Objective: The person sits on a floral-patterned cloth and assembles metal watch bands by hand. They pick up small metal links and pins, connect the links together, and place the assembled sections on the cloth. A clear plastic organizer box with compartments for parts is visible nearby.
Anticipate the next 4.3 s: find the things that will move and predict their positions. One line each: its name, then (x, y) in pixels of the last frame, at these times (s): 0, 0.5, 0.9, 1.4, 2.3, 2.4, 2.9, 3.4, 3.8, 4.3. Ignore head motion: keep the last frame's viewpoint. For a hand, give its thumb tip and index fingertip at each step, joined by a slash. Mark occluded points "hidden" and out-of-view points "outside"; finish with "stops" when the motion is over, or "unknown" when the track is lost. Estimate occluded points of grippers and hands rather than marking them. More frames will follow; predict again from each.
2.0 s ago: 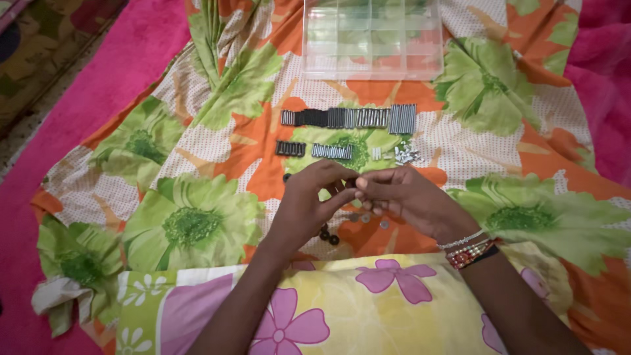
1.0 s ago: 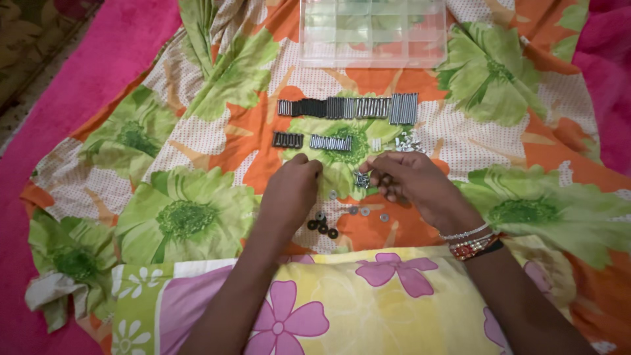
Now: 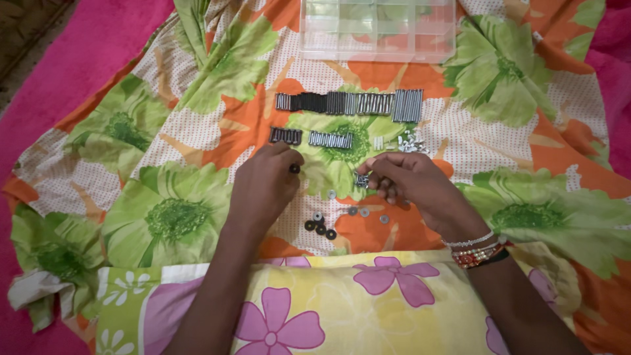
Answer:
left hand: (293, 174)/(299, 164) (294, 174)/(296, 164) (287, 174)/(294, 153) (307, 225)/(303, 212) (294, 177)/(291, 162) (293, 177)/(291, 160) (296, 176)/(297, 154) (311, 226)/(325, 207) (313, 224)/(307, 221) (318, 240)/(319, 229)
right hand: (376, 165)/(362, 174) (374, 165)/(363, 174) (373, 163)/(361, 172) (374, 165)/(361, 173) (375, 168)/(363, 175) (375, 167)/(363, 175) (375, 170)/(363, 177) (378, 174)/(368, 181) (385, 180)/(373, 184) (386, 182)/(375, 189)

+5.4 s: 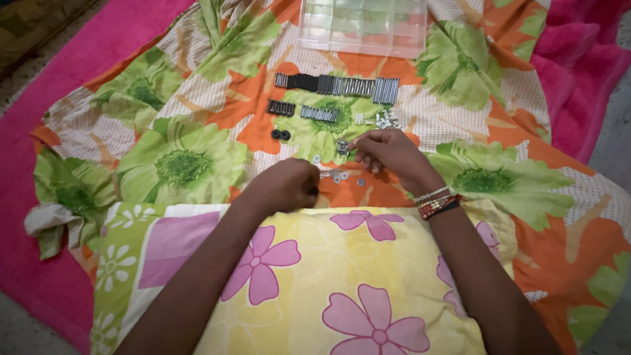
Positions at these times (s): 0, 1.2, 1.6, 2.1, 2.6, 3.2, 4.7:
left hand: (314, 200)/(312, 189) (289, 148)/(270, 147) (283, 147)/(274, 145) (290, 142)/(278, 113) (288, 136)/(292, 133) (287, 127)/(284, 116) (291, 137)/(293, 132)

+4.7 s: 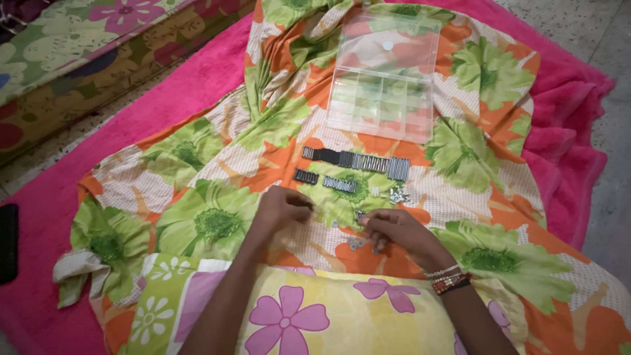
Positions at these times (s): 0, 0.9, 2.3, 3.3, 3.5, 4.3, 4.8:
left hand: (308, 212)/(310, 207) (306, 202)/(300, 202) (336, 210)/(350, 208) (342, 216)/(349, 209) (345, 217)/(348, 212) (345, 209)/(342, 215) (341, 214)/(347, 207)
right hand: (365, 220)/(365, 233) (361, 219)/(357, 227) (356, 212)/(349, 207) (367, 203)/(358, 201) (350, 221)/(344, 216) (380, 197)/(377, 201) (350, 223)/(345, 215)

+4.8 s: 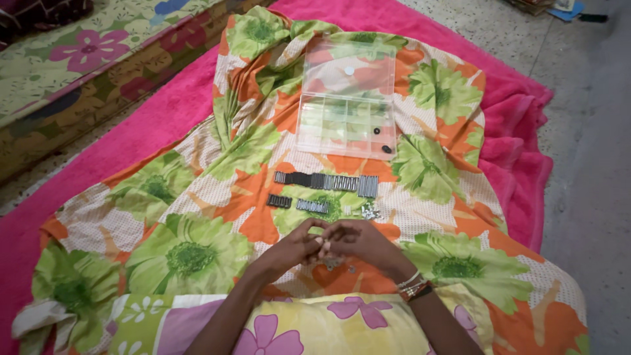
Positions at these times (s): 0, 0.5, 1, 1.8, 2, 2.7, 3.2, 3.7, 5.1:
right hand: (331, 247)/(325, 240) (327, 251)/(322, 246) (352, 242)/(347, 239) (327, 253)/(323, 246) (329, 252)/(324, 246) (339, 255)/(335, 250) (348, 228)/(340, 223) (328, 258)/(325, 247) (371, 218)/(363, 219)

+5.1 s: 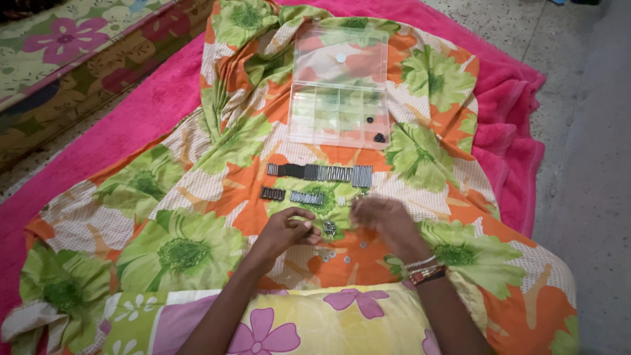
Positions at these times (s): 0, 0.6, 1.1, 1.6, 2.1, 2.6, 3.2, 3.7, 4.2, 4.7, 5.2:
left hand: (308, 223)/(312, 219) (319, 234)/(321, 223) (318, 238)/(321, 227) (316, 230)/(320, 221) (319, 236)/(321, 222) (316, 232)/(319, 215) (321, 239)/(325, 228) (312, 233)/(321, 221) (307, 220)/(313, 212) (268, 202)/(272, 197) (253, 196)/(257, 194)
right hand: (362, 203)/(354, 203) (328, 241)/(319, 230) (339, 219)/(333, 222) (362, 199)/(361, 187) (327, 239)/(321, 233) (352, 206)/(347, 198) (330, 244)/(326, 243) (329, 241)/(327, 233) (372, 191)/(367, 182) (366, 185)/(364, 185) (365, 130)/(376, 127)

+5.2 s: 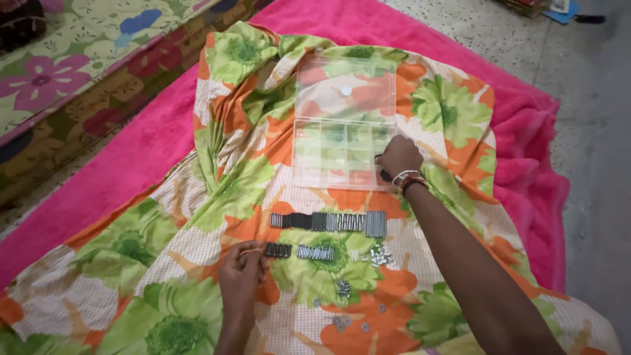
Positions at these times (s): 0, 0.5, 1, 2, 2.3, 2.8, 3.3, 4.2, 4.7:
left hand: (258, 249)/(262, 244) (264, 250)/(268, 245) (282, 267)/(286, 263) (322, 301)/(325, 292) (320, 305)/(323, 296) (319, 299)/(320, 297) (320, 300)/(323, 300) (330, 301)/(330, 296) (333, 301)/(346, 312)
right hand: (377, 159)/(389, 155) (401, 154)/(407, 148) (375, 293)/(371, 280) outside/(346, 338) (356, 345)/(354, 339) (365, 340)/(359, 336) (363, 338)/(361, 339) (353, 333)/(353, 323) (351, 322)/(343, 308)

